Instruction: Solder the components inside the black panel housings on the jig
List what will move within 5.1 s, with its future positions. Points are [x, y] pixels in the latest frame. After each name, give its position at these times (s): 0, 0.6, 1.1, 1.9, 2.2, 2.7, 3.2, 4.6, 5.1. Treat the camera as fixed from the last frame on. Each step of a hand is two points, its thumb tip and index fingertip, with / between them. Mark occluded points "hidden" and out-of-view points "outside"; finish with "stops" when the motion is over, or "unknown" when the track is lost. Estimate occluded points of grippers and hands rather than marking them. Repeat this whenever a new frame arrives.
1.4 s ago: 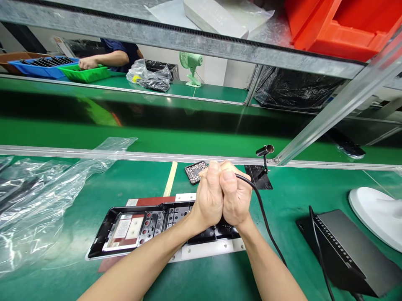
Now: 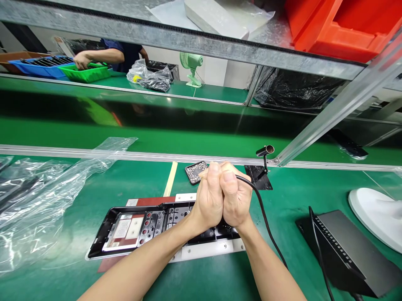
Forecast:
soldering iron with yellow handle and black cord: [222, 187] [223, 189] [222, 190] [219, 195] [222, 192] [222, 193] [223, 194] stops
left hand: [222, 169]/[232, 184] [222, 170]/[231, 185] [216, 165]/[231, 184] [179, 204]/[175, 218] [180, 222]/[178, 229] [179, 225]/[182, 232] stops
right hand: [224, 173]/[215, 192] [225, 173]/[215, 193] [223, 173]/[203, 183] [233, 170]/[214, 185] [237, 168]/[221, 184] [244, 167]/[224, 187] [243, 169]/[223, 190] [246, 173]/[223, 192] [246, 172]/[224, 192]

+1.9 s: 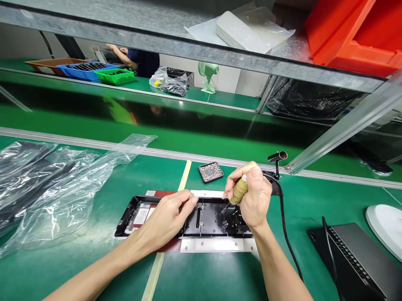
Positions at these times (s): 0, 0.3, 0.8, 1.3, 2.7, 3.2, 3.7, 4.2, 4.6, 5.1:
left hand: [196, 198]/[191, 211] [194, 216]/[192, 222] [194, 218]/[195, 226] stops
right hand: [254, 168]/[234, 181] [258, 166]/[240, 181] [265, 166]/[244, 183] [263, 167]/[242, 186] [266, 171]/[242, 188] [266, 171]/[242, 188] [265, 170]/[243, 187] [264, 170]/[242, 188] [265, 170]/[242, 188] [268, 171]/[243, 188]

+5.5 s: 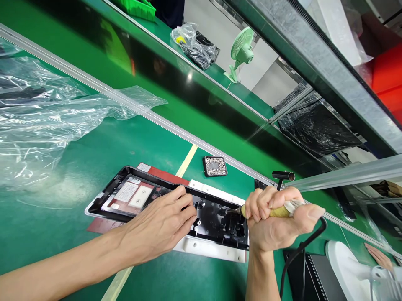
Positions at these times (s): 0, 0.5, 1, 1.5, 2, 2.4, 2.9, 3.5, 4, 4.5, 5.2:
soldering iron with yellow handle and black cord: [276, 212] [275, 211] [274, 209] [274, 209] [274, 209] [275, 209] [274, 210] [275, 209] [276, 212] [280, 218] [300, 221]
right hand: [321, 203]/[275, 209] [316, 203]/[275, 208] [312, 199]/[274, 205] [312, 199]/[274, 206] [313, 200]/[274, 205] [315, 199]/[275, 206] [315, 201]/[274, 206] [318, 199]/[274, 208] [319, 201]/[275, 209] [318, 203]/[278, 219] [368, 217]/[314, 222]

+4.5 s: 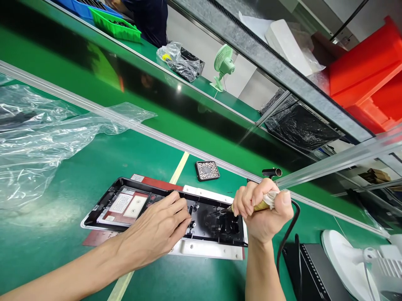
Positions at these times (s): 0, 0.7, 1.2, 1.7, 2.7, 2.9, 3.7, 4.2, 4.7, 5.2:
soldering iron with yellow handle and black cord: [259, 205] [278, 206] [284, 213] [289, 218] [285, 214] [280, 215] [272, 220] stops
right hand: [287, 187]/[258, 206] [327, 194]/[288, 205] [327, 196]/[290, 213] [331, 199]/[295, 217] [316, 196]/[284, 216] [309, 197]/[279, 216] [306, 203]/[273, 223] [308, 202]/[273, 221] [309, 201]/[275, 221] [310, 200]/[275, 221]

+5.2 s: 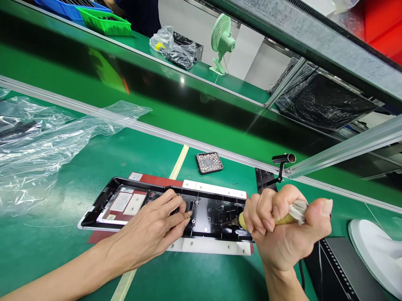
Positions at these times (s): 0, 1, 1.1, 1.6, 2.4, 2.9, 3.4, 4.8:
soldering iron with yellow handle and black cord: [280, 219] [281, 217] [281, 217] [282, 216] [297, 237] [298, 223] [315, 218] [218, 222]
left hand: [184, 219]/[186, 224] [184, 218]/[189, 222] [184, 218]/[189, 222] [184, 218]/[189, 221] [185, 218]/[188, 223] [184, 220]/[188, 220] [185, 219]/[190, 218] [185, 217]/[189, 215]
right hand: [332, 193]/[281, 221] [333, 192]/[284, 219] [332, 191]/[284, 219] [332, 190]/[284, 218] [388, 229]/[298, 245] [371, 202]/[301, 228] outside/[346, 222] [274, 190]/[220, 225]

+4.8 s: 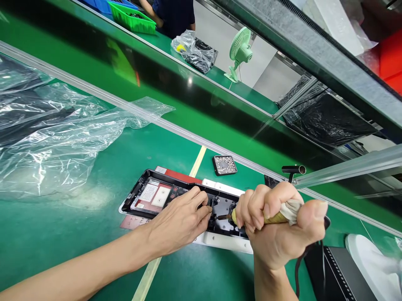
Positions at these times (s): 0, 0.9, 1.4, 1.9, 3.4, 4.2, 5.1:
soldering iron with yellow handle and black cord: [271, 217] [257, 219] [247, 211] [256, 230] [259, 220] [257, 217] [264, 220]
left hand: [208, 214]/[210, 212] [225, 204]/[223, 208] [235, 180]/[247, 181] [255, 194]/[247, 207] [256, 186]/[237, 205] [243, 188]/[245, 207] [270, 197]/[253, 213]
right hand: [327, 195]/[273, 220] [276, 193]/[241, 207] [268, 198]/[240, 175] [269, 210]/[241, 216] [268, 203]/[250, 216] [270, 200]/[246, 211] [263, 198]/[246, 210]

